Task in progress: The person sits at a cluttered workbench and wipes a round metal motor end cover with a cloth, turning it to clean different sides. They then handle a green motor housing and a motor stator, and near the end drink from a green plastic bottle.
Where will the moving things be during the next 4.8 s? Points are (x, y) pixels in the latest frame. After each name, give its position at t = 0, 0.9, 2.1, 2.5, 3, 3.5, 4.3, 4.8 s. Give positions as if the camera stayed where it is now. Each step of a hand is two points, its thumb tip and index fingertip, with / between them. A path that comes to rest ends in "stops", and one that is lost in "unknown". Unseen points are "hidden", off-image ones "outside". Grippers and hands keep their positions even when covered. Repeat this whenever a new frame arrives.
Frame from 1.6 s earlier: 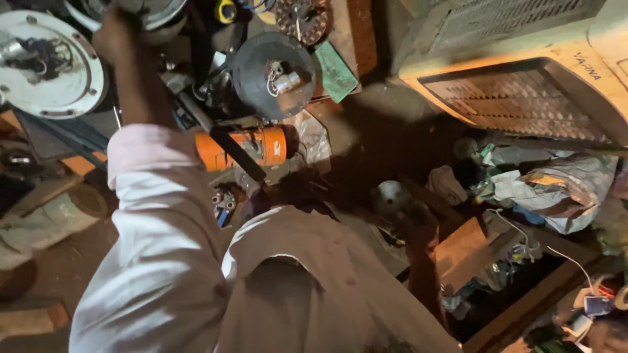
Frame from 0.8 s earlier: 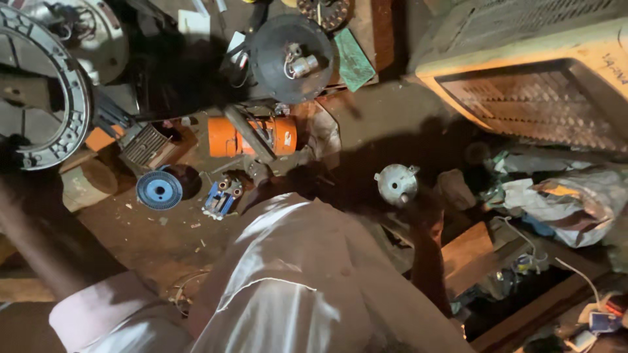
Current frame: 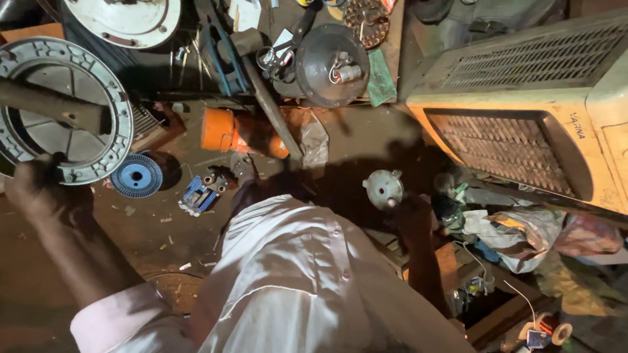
small round metal motor end cover: (383, 189) (376, 199) (355, 201) (349, 208) (356, 207) (365, 208) (455, 92) (460, 89)
dirty grey cloth: hidden hidden (363, 232) (366, 228) (375, 225) (382, 227) (469, 105) (466, 96)
large round ribbed fan housing: (57, 110) (69, 116) (122, 128) (87, 104) (121, 115) (151, 83) hidden hidden
left hand: (31, 143)/(28, 131) (35, 140)/(39, 135) (75, 138)/(77, 111) (37, 116)/(45, 93) (76, 123)/(86, 106) (116, 94)/(114, 64) unknown
right hand: (387, 201)/(394, 198) (378, 210)/(384, 208) (356, 207)/(364, 205) (333, 225)/(354, 214) (355, 213)/(363, 214) (363, 215)/(369, 215) (453, 90)/(447, 94) (455, 91)/(451, 95)

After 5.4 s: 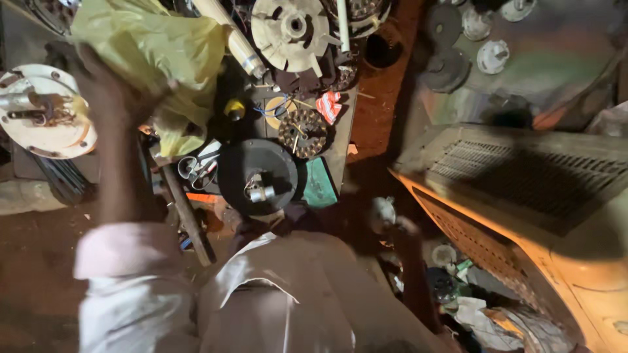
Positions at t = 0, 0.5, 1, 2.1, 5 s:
small round metal motor end cover: (383, 213) (364, 229) (350, 237) (362, 239) (358, 244)
dirty grey cloth: (400, 226) (377, 252) (363, 261) (374, 263) (371, 264)
yellow-green plastic bag: (162, 59) (159, 103) (160, 111) (147, 97) hidden
left hand: (185, 83)/(65, 23) (160, 134)/(78, 111) (100, 104)/(85, 90) (132, 124)/(129, 113) (57, 213)/(48, 211)
right hand: (379, 210)/(377, 211) (360, 222)/(360, 222) (347, 234)/(349, 231) (358, 237)/(360, 232) (354, 236)/(357, 233)

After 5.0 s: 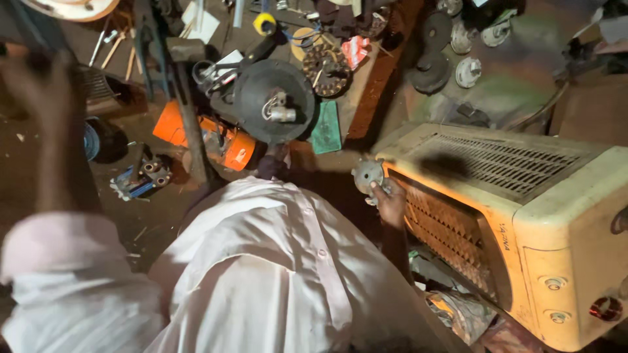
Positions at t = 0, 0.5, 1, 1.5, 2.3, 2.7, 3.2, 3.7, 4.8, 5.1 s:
small round metal motor end cover: (368, 176) (327, 192) (296, 226) (287, 233) (300, 244) (328, 228) (356, 201) (361, 192) (355, 174) (350, 189)
dirty grey cloth: (378, 196) (333, 218) (298, 257) (301, 262) (306, 269) (334, 253) (366, 220) (370, 211) (363, 194) (357, 211)
long-handled hammer: (190, 120) (190, 120) (190, 120) (187, 115) (138, 91) (122, 112) stops
dark grey fan motor with capacitor: (274, 101) (274, 101) (274, 101) (274, 101) (274, 101) (271, 99) (250, 98) (202, 83) (270, 100) (270, 100)
left hand: (62, 57)/(50, 52) (94, 208)/(81, 210) (74, 191)/(66, 186) (185, 150)/(192, 153) (141, 148)/(105, 108) (291, 120)/(295, 96) (273, 113)/(256, 102) (238, 116)/(229, 95) (178, 178)/(162, 159) (151, 199)/(132, 194)
right hand: (367, 167)/(368, 167) (321, 189)/(333, 194) (290, 226)/(300, 232) (286, 233)/(294, 241) (296, 241)/(302, 238) (324, 224)/(328, 225) (353, 199)/(354, 199) (358, 191)/(358, 192) (351, 172)/(356, 170) (346, 190)/(353, 187)

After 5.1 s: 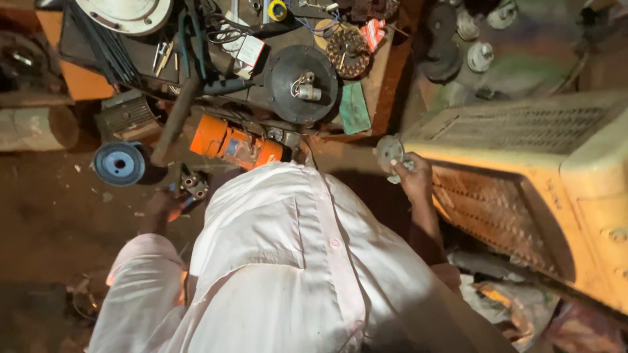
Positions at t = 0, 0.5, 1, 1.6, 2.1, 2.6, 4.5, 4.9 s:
small round metal motor end cover: (390, 152) (345, 251) (337, 314) outside (337, 347) (238, 149) (278, 159) (293, 185)
dirty grey cloth: (399, 173) (348, 275) (343, 338) outside outside hidden hidden hidden
left hand: (205, 187)/(188, 186) (182, 182)/(172, 172) (212, 218)/(204, 205) (215, 279)/(209, 271) (244, 214)/(236, 196) (257, 10)/outside unknown
right hand: (386, 153)/(392, 151) (341, 255)/(348, 255) (334, 320)/(336, 317) outside outside (246, 182)/(253, 178) (267, 185)/(275, 142) (298, 211)/(290, 191)

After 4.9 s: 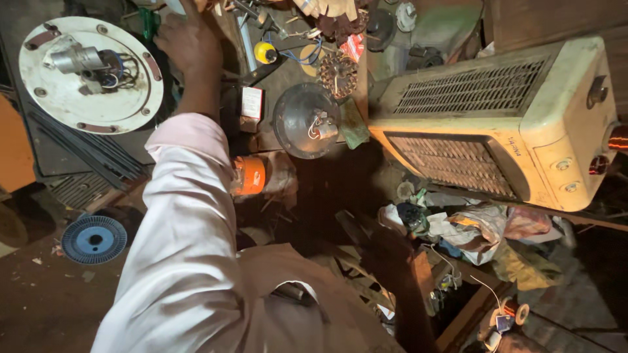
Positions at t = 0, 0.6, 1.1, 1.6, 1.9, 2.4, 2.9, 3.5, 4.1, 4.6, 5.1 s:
small round metal motor end cover: (351, 227) (358, 246) (354, 250) (341, 236) (347, 228) (370, 256) (379, 281) (411, 346) outside outside outside
dirty grey cloth: hidden hidden hidden (383, 275) (360, 235) (394, 247) (389, 297) outside outside outside outside
translucent plastic cup: (182, 6) (250, 67) (262, 81) (262, 81) (262, 81) hidden hidden hidden hidden hidden hidden
left hand: outside (260, 86)/(225, 45) (333, 223)/(335, 223) (333, 244)/(344, 214) (340, 207)/(352, 212) (366, 224)/(380, 241) (388, 262)/(387, 268) (423, 345)/(409, 342) outside outside outside
right hand: (363, 248)/(355, 236) (355, 264)/(366, 252) (362, 276)/(371, 269) (385, 263)/(398, 254) (362, 244)/(368, 230) (393, 269)/(408, 259) (388, 311)/(401, 302) outside outside outside outside

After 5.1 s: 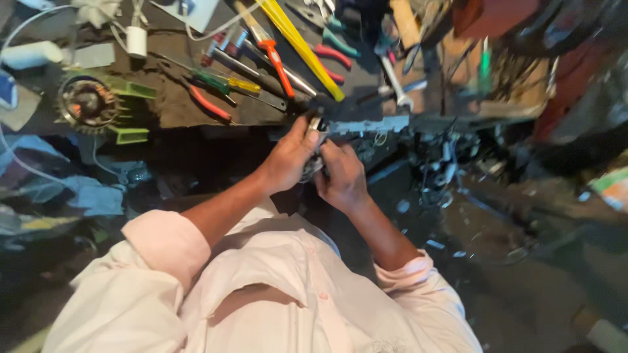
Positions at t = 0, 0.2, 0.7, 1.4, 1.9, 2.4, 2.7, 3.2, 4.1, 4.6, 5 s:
small round metal motor end cover: (314, 142) (302, 152) (231, 177) (207, 195) (227, 202) (248, 192) (249, 199) (220, 198) (199, 184) (189, 181) (212, 179)
dirty grey cloth: (314, 165) (300, 174) (254, 190) (191, 205) (212, 221) (248, 203) (278, 204) (248, 209) (206, 187) (193, 171) (219, 182)
left hand: (315, 134)/(321, 116) (302, 151)/(300, 148) (227, 195)/(241, 154) (201, 172)/(228, 170) (237, 178)/(244, 198) (246, 181)/(268, 179) (248, 207)/(258, 174) (207, 193)/(228, 171) (187, 159)/(215, 173) (191, 152)/(211, 167) (204, 157)/(231, 160)
right hand: (321, 167)/(321, 147) (303, 174)/(305, 160) (247, 195)/(258, 184) (201, 222)/(182, 211) (227, 219)/(217, 210) (252, 208)/(244, 205) (274, 201)/(279, 191) (251, 204)/(252, 193) (213, 193)/(214, 178) (203, 182)/(188, 169) (222, 174)/(219, 161)

